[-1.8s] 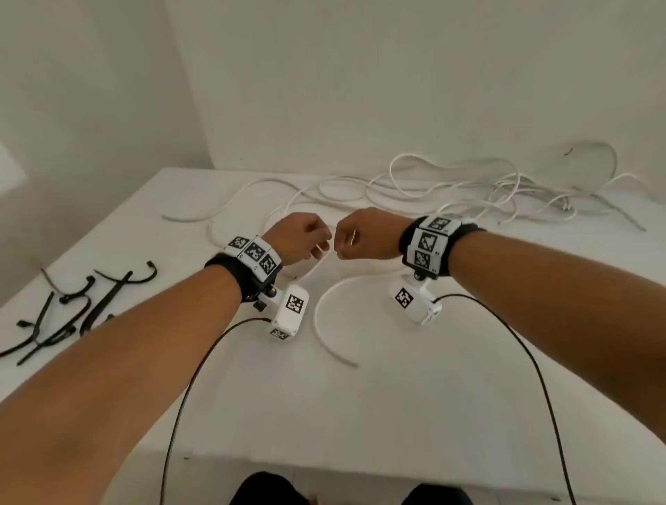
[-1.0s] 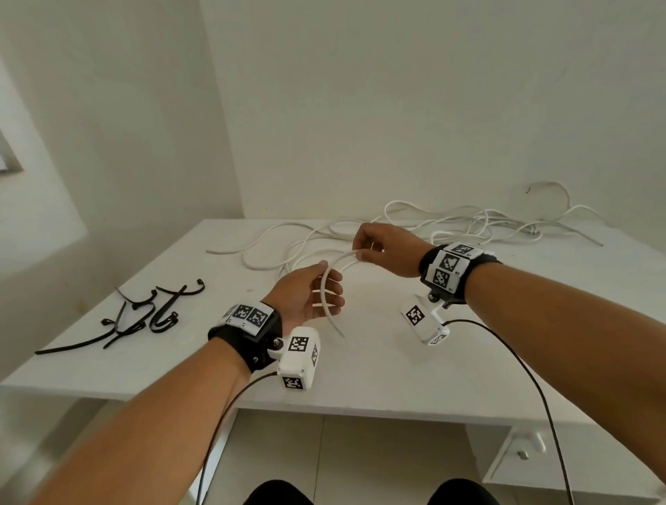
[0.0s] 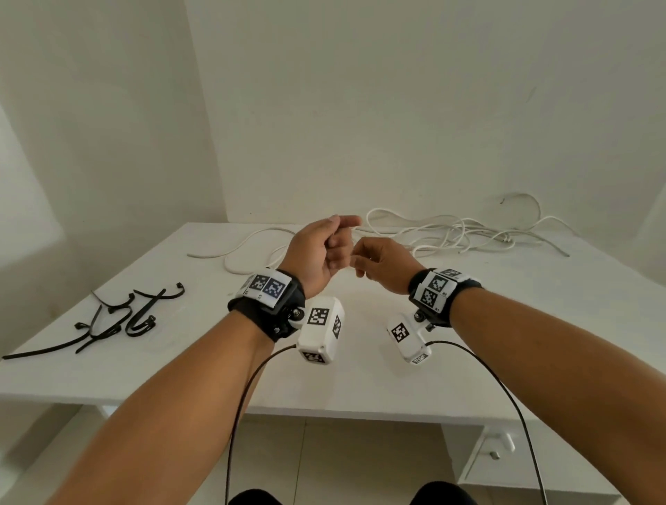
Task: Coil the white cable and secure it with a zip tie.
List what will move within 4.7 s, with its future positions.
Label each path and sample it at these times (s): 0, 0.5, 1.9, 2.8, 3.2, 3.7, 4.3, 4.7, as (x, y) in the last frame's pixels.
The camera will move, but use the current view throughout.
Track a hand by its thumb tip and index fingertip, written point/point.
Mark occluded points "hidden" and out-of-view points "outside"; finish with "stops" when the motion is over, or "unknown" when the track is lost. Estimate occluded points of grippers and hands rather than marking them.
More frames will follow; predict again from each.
white cable: (350, 250) (338, 271) (372, 225) (344, 268) (364, 269) (377, 253) (359, 210) (346, 230)
left hand: (335, 221)/(358, 226) (324, 206)/(336, 219) (360, 213)/(357, 248) (347, 220)/(347, 236) (363, 256)/(354, 273) (371, 241)/(366, 271) (351, 184)/(355, 217) (353, 204)/(353, 225)
right hand: (350, 257)/(353, 264) (350, 282)/(350, 288) (379, 219)/(374, 230) (351, 286)/(352, 295) (366, 275)/(374, 278) (379, 247)/(383, 247) (373, 226)/(374, 249) (348, 271)/(342, 275)

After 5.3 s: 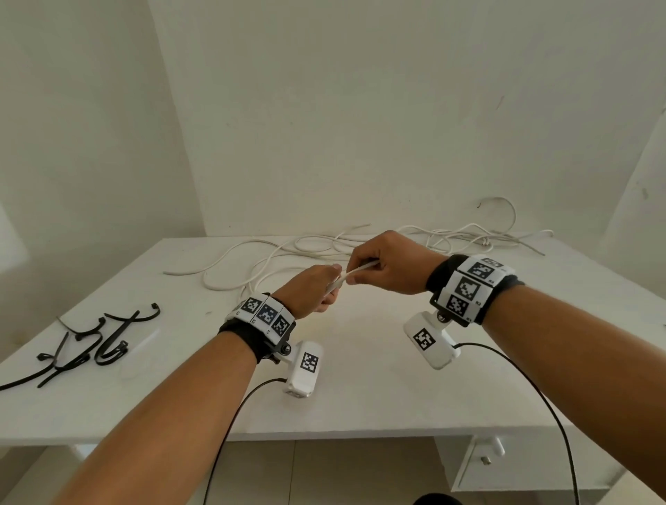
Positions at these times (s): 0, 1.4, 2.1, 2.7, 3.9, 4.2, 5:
white cable: (341, 278) (315, 247) (344, 275) (352, 269) (316, 255) (336, 286) (339, 226)
left hand: (336, 267)/(333, 288) (300, 188)/(311, 211) (347, 256)/(337, 278) (350, 249)/(337, 283) (336, 250)/(321, 268) (341, 259)/(337, 301) (344, 213)/(334, 256)
right hand: (348, 277)/(353, 278) (327, 278)/(316, 284) (346, 290)/(345, 289) (353, 251)/(357, 249) (328, 306)/(327, 309) (342, 284)/(345, 284) (357, 229)/(357, 252)

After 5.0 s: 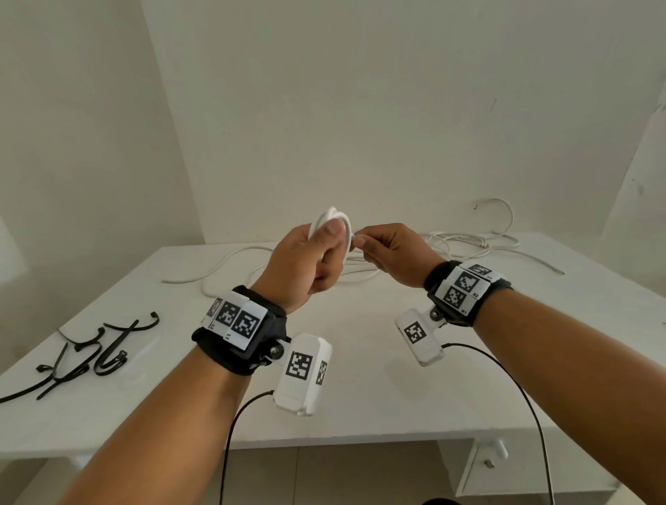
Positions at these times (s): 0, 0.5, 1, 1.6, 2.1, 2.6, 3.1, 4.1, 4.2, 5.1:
white cable: (334, 231) (307, 227) (337, 293) (350, 286) (330, 237) (302, 254) (334, 290) (351, 262) (349, 258) (343, 288)
left hand: (338, 218)/(329, 261) (318, 204)/(321, 229) (345, 264)/(343, 297) (351, 276)/(340, 301) (304, 200)/(323, 242) (293, 210)/(305, 235) (340, 275)/(328, 308) (339, 227)/(335, 262) (338, 224)/(335, 259) (308, 225)/(350, 246)
right hand: (353, 234)/(353, 256) (330, 290)/(322, 294) (344, 302)/(345, 303) (352, 269)/(358, 266) (352, 248)/(348, 265) (331, 300)/(315, 299) (346, 296)/(347, 300) (373, 222)/(341, 244) (370, 223)/(337, 245) (337, 256)/(323, 252)

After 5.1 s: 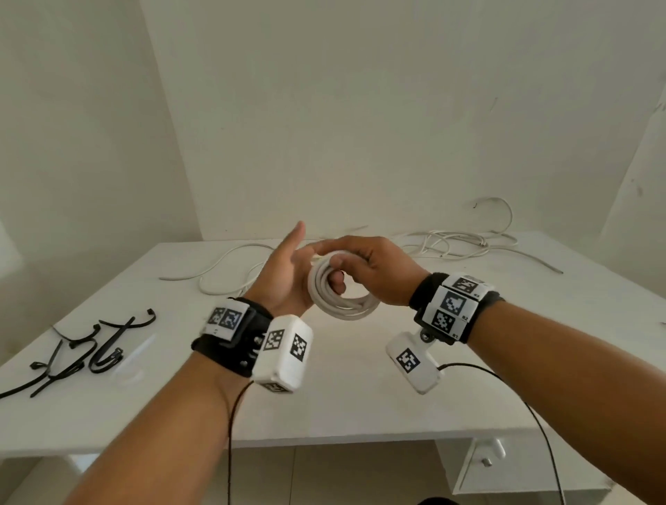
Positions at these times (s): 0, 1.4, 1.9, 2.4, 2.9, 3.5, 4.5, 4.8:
white cable: (342, 286) (245, 302) (146, 307) (91, 323) (147, 313) (274, 316) (307, 322) (303, 310)
white zip tie: (135, 349) hidden hidden hidden (186, 317) (282, 274) (294, 311) (287, 298)
left hand: (308, 222)/(350, 245) (220, 259)/(234, 278) (115, 283)/(132, 291) (72, 286)/(58, 316) (135, 274)/(119, 298) (281, 275)/(260, 294) (314, 284)/(298, 299) (297, 274)/(291, 289)
right hand: (336, 254)/(322, 250) (228, 271)/(224, 267) (163, 262)/(174, 284) (122, 387)/(136, 374) (201, 297)/(197, 291) (301, 253)/(301, 261) (313, 280)/(323, 290) (293, 273)/(297, 249)

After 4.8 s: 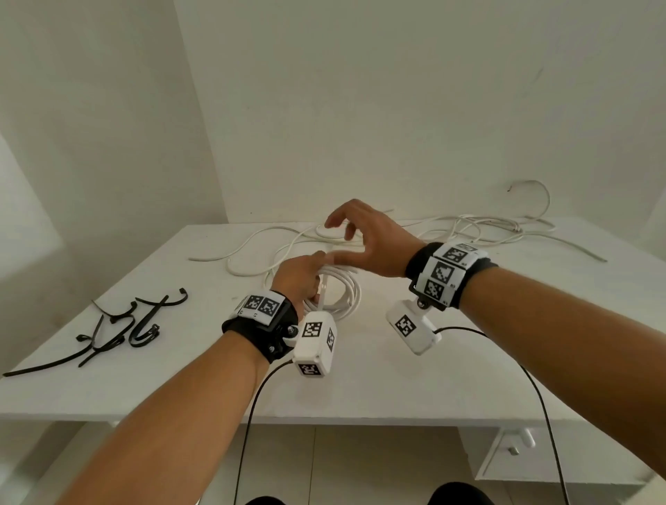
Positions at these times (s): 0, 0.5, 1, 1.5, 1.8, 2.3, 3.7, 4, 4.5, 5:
white cable: (333, 293) (337, 290) (342, 294) (338, 289) (343, 291) (341, 284) (335, 269) stops
white zip tie: (324, 279) (324, 279) (350, 248) (346, 267) (341, 268) (347, 246) (339, 242) stops
left hand: (327, 257)/(322, 272) (331, 252)/(332, 271) (339, 258)/(343, 270) (331, 258)/(333, 273) (334, 265)/(332, 275) (337, 251)/(339, 263) (329, 233)/(332, 237) (335, 234)/(337, 239) stops
right hand: (325, 255)/(328, 231) (328, 281)/(331, 281) (347, 257)/(342, 245) (353, 275)/(353, 273) (352, 278)/(352, 278) (342, 258)/(348, 251) (342, 237)/(343, 248) (349, 236)/(351, 251) (347, 245)/(347, 251) (345, 243)/(347, 251)

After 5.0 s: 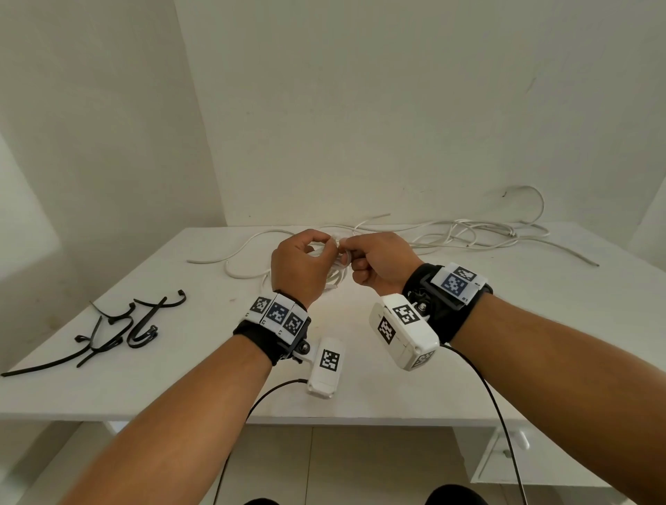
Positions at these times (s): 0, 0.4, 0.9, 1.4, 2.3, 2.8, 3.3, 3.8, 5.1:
white cable: (331, 270) (334, 271) (334, 275) (346, 297) (348, 294) (359, 306) (362, 293) (358, 296) (284, 274)
white zip tie: (339, 247) (343, 248) (342, 250) (359, 265) (349, 258) (358, 262) (358, 248) (358, 257) (284, 244)
left hand: (333, 238)/(335, 245) (339, 240)/(340, 243) (340, 246)/(338, 252) (354, 266)/(357, 268) (341, 256)/(347, 263) (360, 259)/(352, 266) (362, 248)/(360, 258) (345, 247)/(352, 261) (274, 244)/(271, 248)
right hand: (342, 246)/(344, 254) (344, 248)/(345, 256) (343, 251)/(349, 251) (361, 233)/(359, 241) (359, 233)/(354, 248) (361, 235)/(359, 245) (352, 225)/(354, 248) (346, 228)/(355, 255) (288, 243)/(291, 257)

